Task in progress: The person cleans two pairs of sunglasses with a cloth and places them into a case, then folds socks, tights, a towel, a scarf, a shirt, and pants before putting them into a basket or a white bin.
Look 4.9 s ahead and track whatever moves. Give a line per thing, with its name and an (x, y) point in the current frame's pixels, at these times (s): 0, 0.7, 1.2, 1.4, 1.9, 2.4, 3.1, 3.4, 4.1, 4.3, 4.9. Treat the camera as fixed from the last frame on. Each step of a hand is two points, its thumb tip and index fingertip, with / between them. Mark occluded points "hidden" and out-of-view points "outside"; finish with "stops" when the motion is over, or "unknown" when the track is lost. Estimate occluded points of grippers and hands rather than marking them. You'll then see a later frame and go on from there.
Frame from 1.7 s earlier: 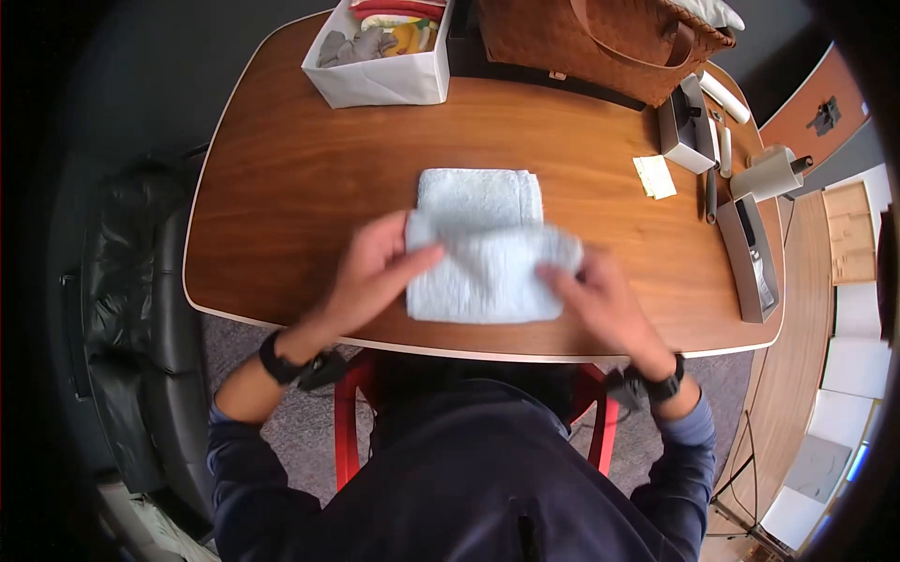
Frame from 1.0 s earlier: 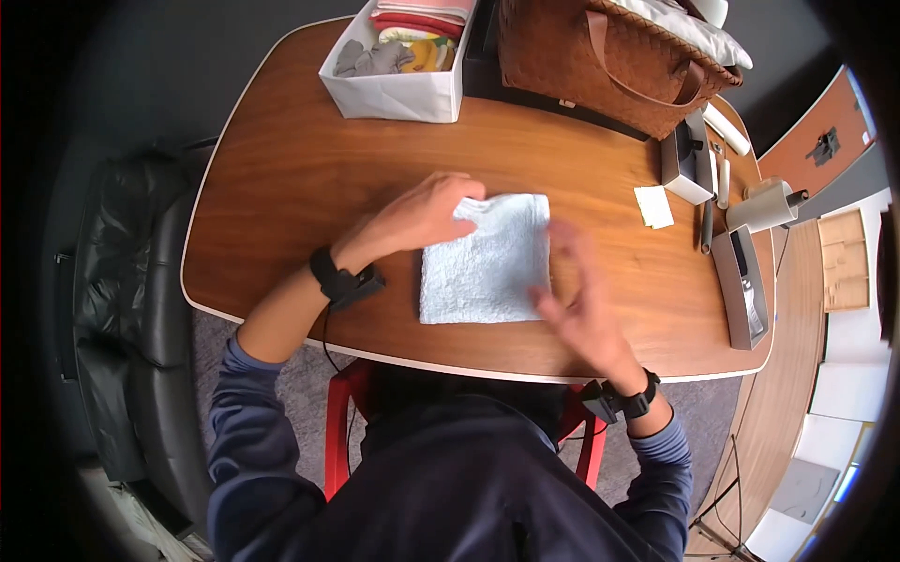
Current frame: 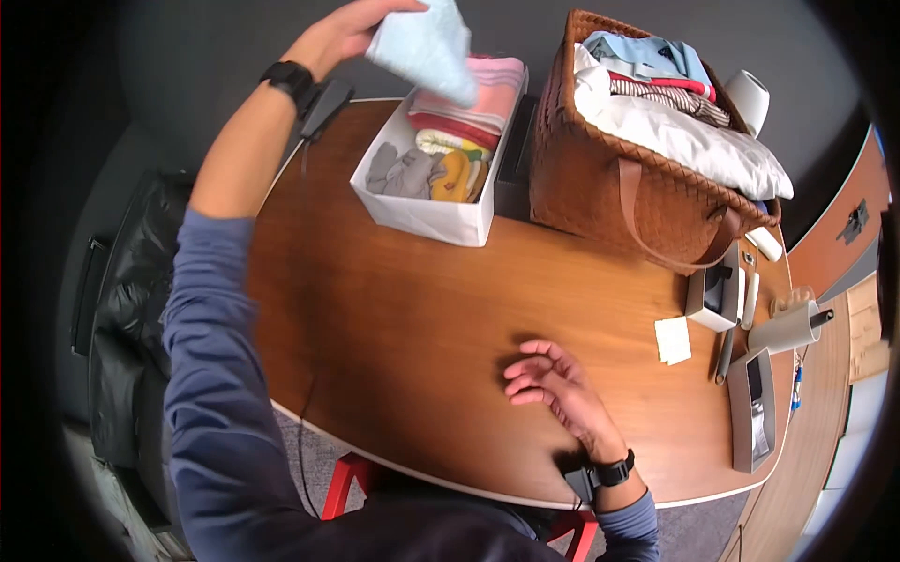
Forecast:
light blue towel: (425, 49) (484, 78) (487, 87) (488, 89) (316, 90) stops
white fabric bin: (439, 155) (439, 155) (439, 155) (439, 155) (439, 155) (442, 149) (335, 164) (302, 184) (302, 145) (305, 141) (291, 134)
left hand: (418, 11)/(429, 11) (502, 86)/(496, 58) (507, 102)/(497, 72) (505, 102)/(497, 76) (394, 104)/(382, 100) (467, 226)/(485, 204) (350, 231)/(352, 208) (303, 226)/(292, 203) (303, 172)/(293, 162) (303, 175)/(293, 157) (678, 155)/(706, 119)
right hand: (535, 374)/(523, 346) (531, 383)/(516, 355) (528, 384)/(512, 361) stops

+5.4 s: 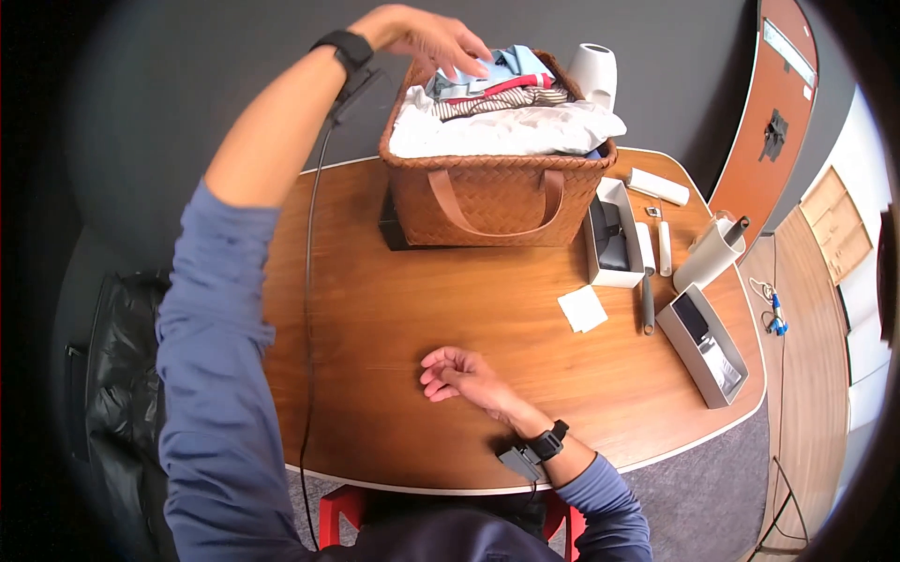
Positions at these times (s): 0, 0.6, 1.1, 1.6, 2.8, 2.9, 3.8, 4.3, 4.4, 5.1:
bundle of blue, red and striped shirts: (499, 80) (493, 81) (496, 79) (497, 63) (490, 39) (478, 11) (119, 168) (247, 324) (247, 326) (244, 346)
left hand: (484, 78)/(482, 62) (482, 85)/(467, 68) (490, 90)/(490, 74) (483, 56)/(487, 47) (483, 31)/(482, 8) outside unknown

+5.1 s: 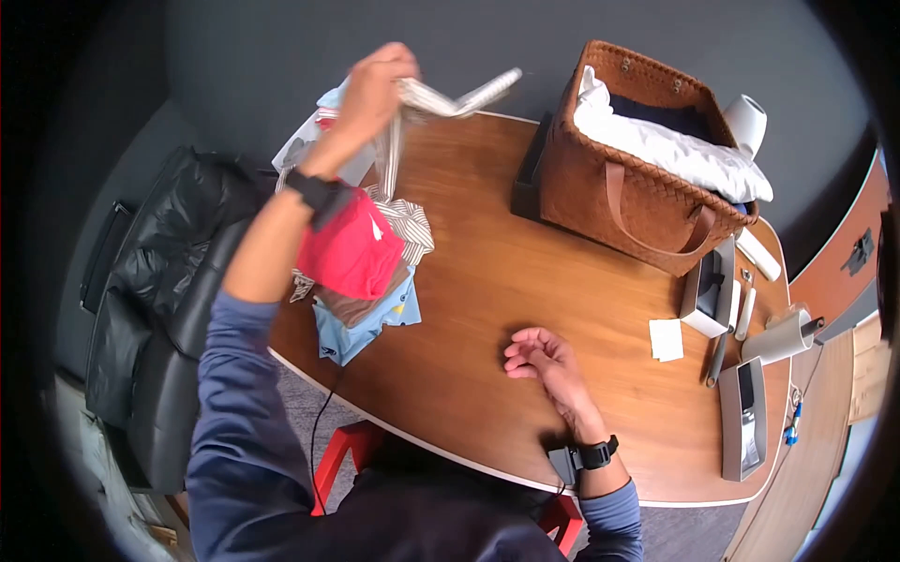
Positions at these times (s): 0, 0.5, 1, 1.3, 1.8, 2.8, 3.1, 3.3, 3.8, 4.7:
brown woven basket: (644, 169) (644, 169) (644, 169) (644, 169) (644, 169) (644, 169) (644, 169) (644, 169) (651, 168) (596, 185)
stack of dark folded pants: (664, 117) (664, 117) (680, 123) (679, 119) (688, 86) outside (561, 412) (578, 352) (535, 391) (535, 391)
cream pants: hidden hidden hidden hidden (625, 81) (612, 70) (502, 419) (534, 394) (547, 302) (547, 302)
left hand: (396, 79)/(410, 75) (400, 166)/(387, 166) (640, 148)/(656, 114) (655, 124)/(636, 125) (647, 78)/(676, 64) outside (493, 408)/(555, 376) (513, 399)/(562, 342) (560, 99)/(577, 97) (665, 289)/(641, 250)
right hand: (524, 349)/(513, 337) (524, 348)/(513, 339) (518, 353)/(508, 340) (516, 349)/(506, 339) (520, 352)/(509, 338) (614, 392)/(612, 295) (564, 416)/(581, 381) (647, 394)/(674, 364) (664, 263)/(671, 229) (734, 265)/(746, 215)

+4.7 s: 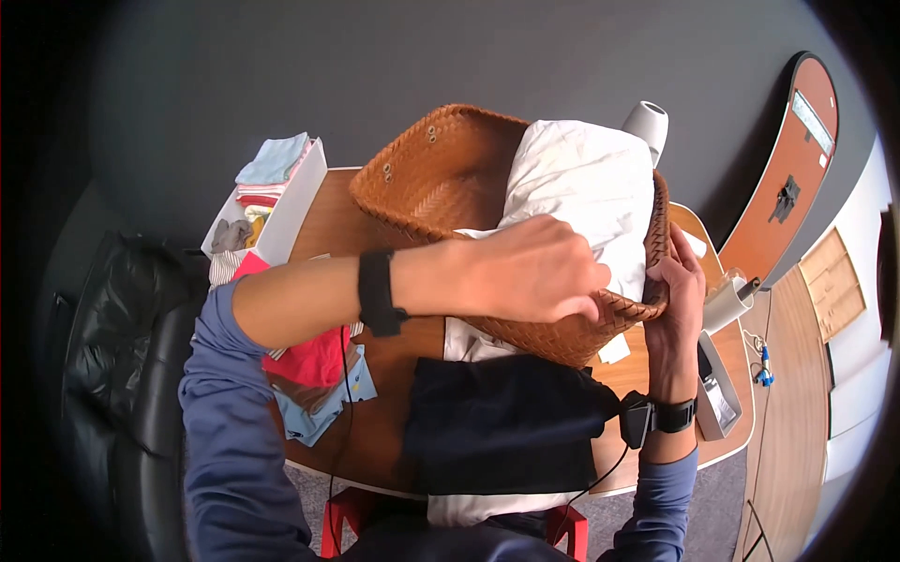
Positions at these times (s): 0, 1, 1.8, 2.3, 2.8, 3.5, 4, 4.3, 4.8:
brown woven basket: (513, 225) (484, 193) (531, 240) (535, 241) (441, 194) (343, 211) (353, 207) stops
left hand: (595, 311)/(565, 285) (361, 121)/(356, 124) (498, 278)/(497, 269) (449, 175)/(426, 177) (351, 118)/(333, 118) (286, 171)/(278, 171) (349, 233)/(342, 208) (347, 227)/(336, 222) (482, 470)/(506, 408)
right hand: (655, 269)/(658, 220) (612, 132)/(590, 109) (623, 216)/(605, 213) (639, 198)/(630, 208) (548, 98)/(543, 111) (404, 150)/(412, 155) (488, 220)/(475, 209) (558, 451)/(519, 407) (535, 516)/(539, 491)

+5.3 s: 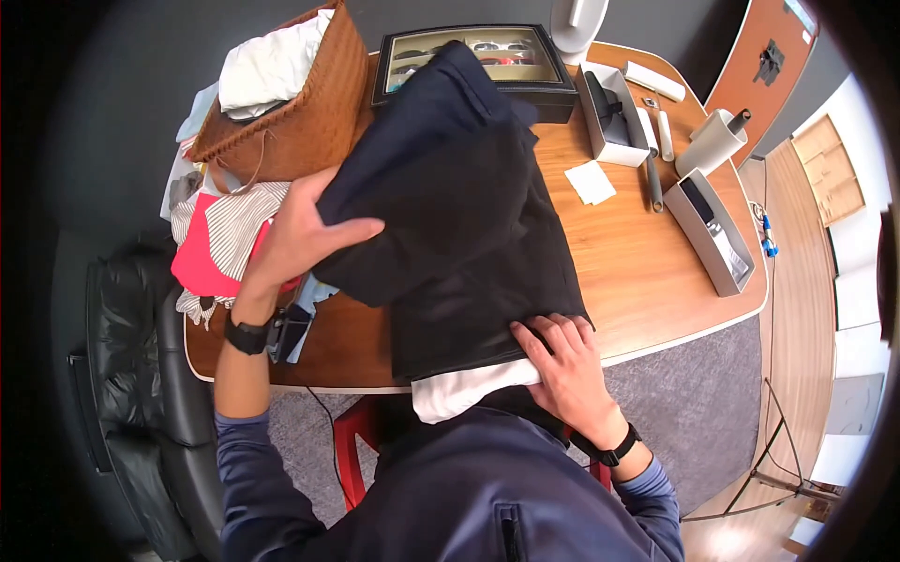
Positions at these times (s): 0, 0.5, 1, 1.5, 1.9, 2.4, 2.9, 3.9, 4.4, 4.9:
stack of dark folded pants: (443, 190) (471, 295) (460, 193) (467, 94) (470, 51) stops
cream pants: (471, 389) (471, 389) (471, 389) (471, 389) (471, 389) (471, 389) (449, 280) (523, 332) (491, 278) (486, 276)
left hand: (383, 229)/(378, 179) (430, 345)/(461, 308) (381, 216)/(368, 168) unknown
right hand: (538, 378)/(518, 326) (521, 368)/(515, 329) (573, 361)/(580, 340) unknown

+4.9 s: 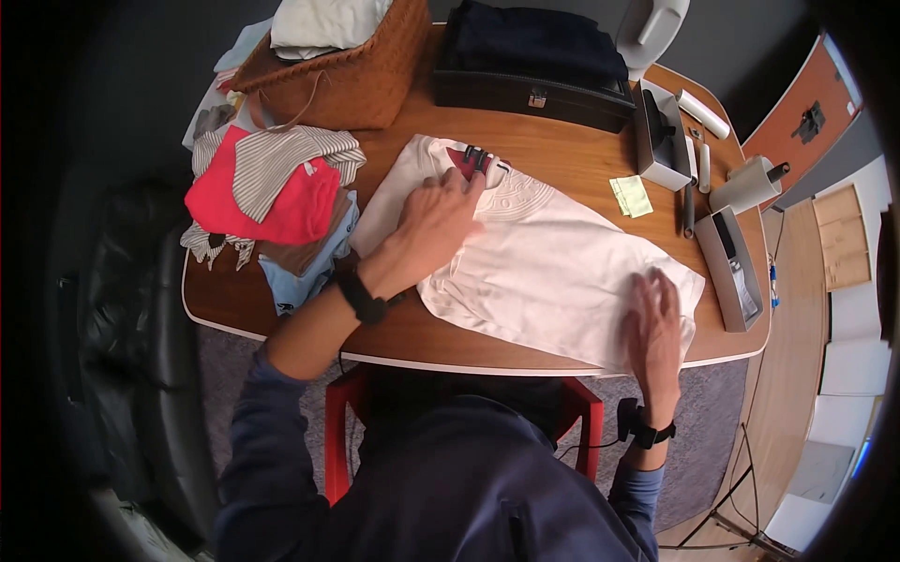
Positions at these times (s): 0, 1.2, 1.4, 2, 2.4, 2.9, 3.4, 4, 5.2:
cream pants: (527, 264) (549, 273) (541, 271) (552, 285) (537, 245) (535, 250) (546, 268) (561, 278) (528, 265)
left hand: (467, 210)/(462, 181) (443, 179)/(453, 140) (457, 204)/(457, 162) (562, 317)/(585, 289) (679, 299)/(683, 283) (681, 315)/(685, 293) (619, 371)/(652, 337) (557, 391)/(557, 374) (617, 379)/(652, 354)
right hand: (642, 317)/(645, 279) (709, 369)/(726, 358) (710, 372)/(703, 363) (707, 396)/(702, 377) (712, 379)/(718, 358) (709, 381)/(710, 368) (719, 382)/(712, 366) (706, 339)/(723, 301) (659, 335)/(668, 310)

